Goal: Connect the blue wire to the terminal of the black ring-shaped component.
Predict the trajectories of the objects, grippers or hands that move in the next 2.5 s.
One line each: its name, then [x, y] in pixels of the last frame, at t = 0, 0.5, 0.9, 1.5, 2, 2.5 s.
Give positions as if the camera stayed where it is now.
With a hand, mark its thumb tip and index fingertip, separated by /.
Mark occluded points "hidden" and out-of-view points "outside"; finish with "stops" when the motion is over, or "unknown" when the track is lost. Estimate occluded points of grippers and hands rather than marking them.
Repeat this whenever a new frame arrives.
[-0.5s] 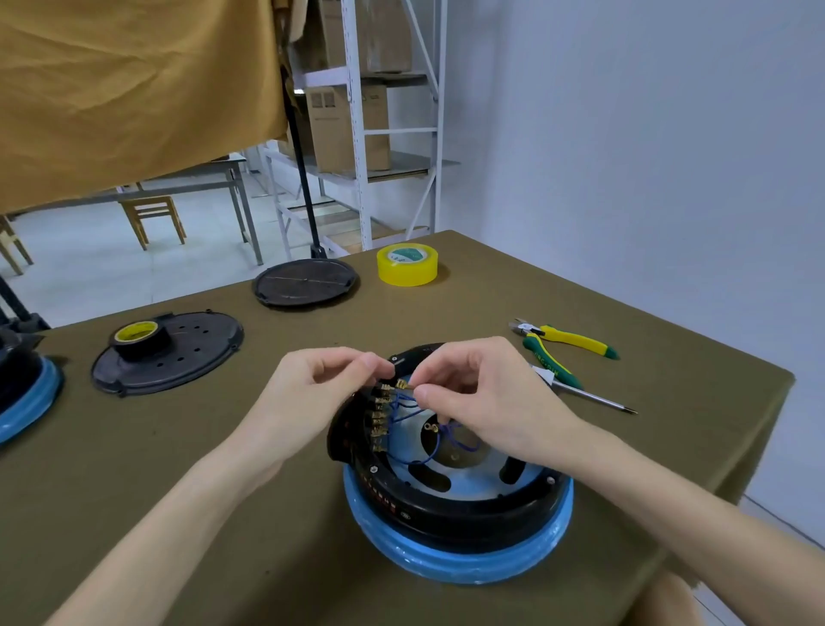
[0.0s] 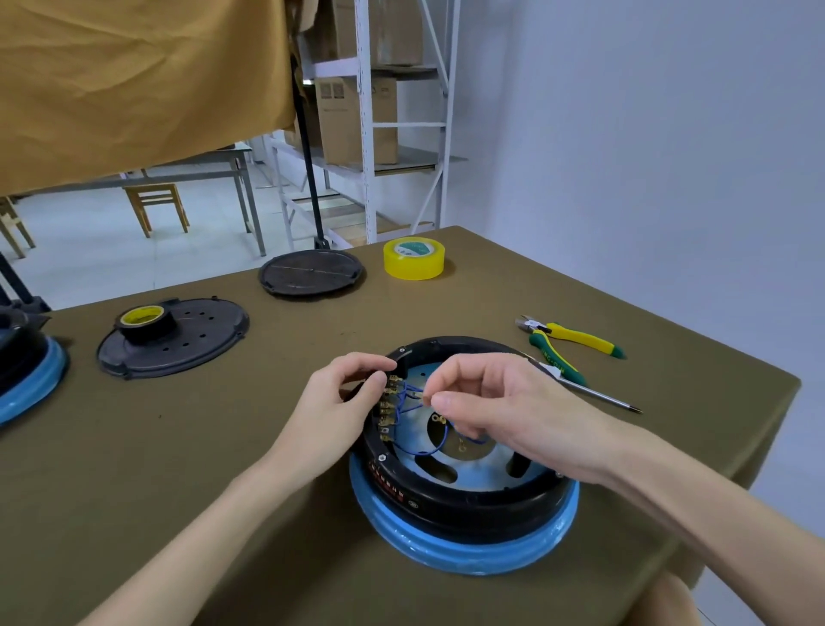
blue wire with brass connector: [446, 421] [403, 440] [399, 429] [399, 433] [397, 428] [394, 427]
left hand: [376, 371]/[395, 364] [372, 370]/[395, 366] [372, 371]/[394, 366] [370, 372]/[393, 368] [368, 368]/[395, 351] [369, 369]/[389, 348]
right hand: [433, 401]/[426, 407] [389, 427]/[396, 430] [399, 424]/[400, 432] [402, 429]/[403, 437] [390, 429]/[403, 438] [388, 430]/[401, 445]

